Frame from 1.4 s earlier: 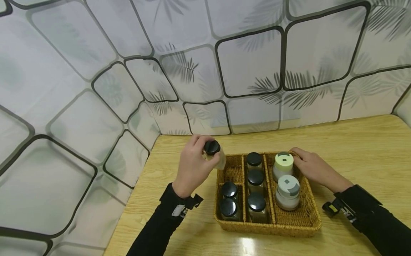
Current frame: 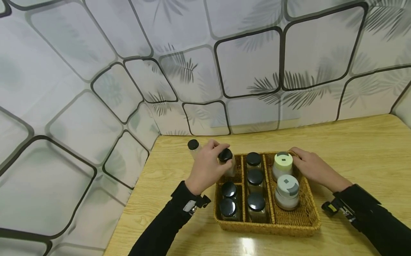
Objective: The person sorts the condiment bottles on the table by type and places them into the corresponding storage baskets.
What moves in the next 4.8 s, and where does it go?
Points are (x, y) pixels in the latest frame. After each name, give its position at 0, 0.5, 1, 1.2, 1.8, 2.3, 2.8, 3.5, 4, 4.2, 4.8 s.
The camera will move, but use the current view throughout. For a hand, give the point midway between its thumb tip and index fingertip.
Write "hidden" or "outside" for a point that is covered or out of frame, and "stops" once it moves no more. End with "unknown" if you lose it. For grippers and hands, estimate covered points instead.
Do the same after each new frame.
left hand: (230, 152) (231, 154) (232, 154) (233, 154) (234, 157) (234, 157) (234, 156) (235, 156) (234, 155) (231, 152) (216, 142)

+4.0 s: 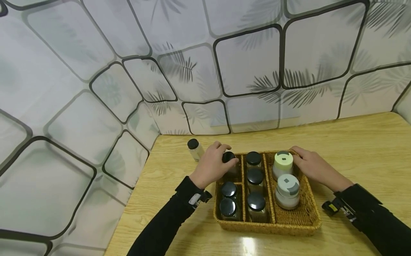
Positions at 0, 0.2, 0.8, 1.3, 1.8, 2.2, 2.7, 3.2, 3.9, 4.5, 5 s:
left hand: (234, 154) (231, 151) (216, 141) (203, 138) (200, 139) (199, 141) (198, 141) (197, 141) (197, 142) stops

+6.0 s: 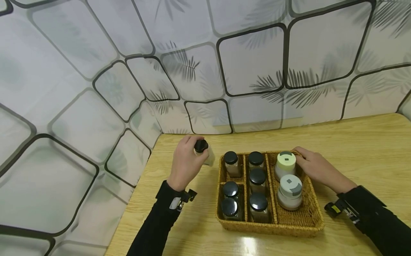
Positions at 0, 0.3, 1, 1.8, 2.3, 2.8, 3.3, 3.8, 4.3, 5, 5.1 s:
black-capped bottle of pale seasoning: (205, 153) (207, 154) (213, 156) (220, 160) (225, 162) (228, 164) (229, 165) (230, 167) (231, 169) stops
left hand: (205, 144) (207, 144) (212, 147) (222, 150) (226, 153) (229, 156) (229, 157) (231, 159) (231, 164) (232, 168) (232, 169)

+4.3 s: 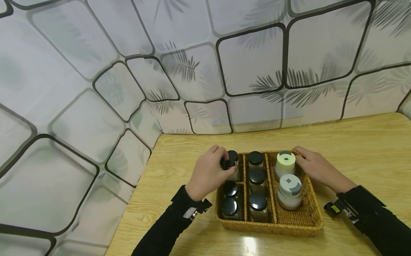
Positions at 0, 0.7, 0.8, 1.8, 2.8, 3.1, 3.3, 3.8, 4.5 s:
left hand: (231, 164) (232, 168) (232, 169) (232, 170) (219, 158) (221, 158) stops

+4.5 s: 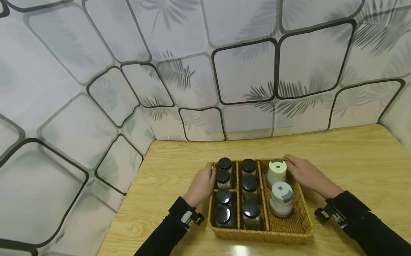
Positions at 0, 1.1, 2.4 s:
wicker basket with compartments: (261, 199) (259, 183) (258, 173)
left hand: (216, 165) (218, 153) (219, 145)
right hand: (281, 161) (280, 151) (278, 139)

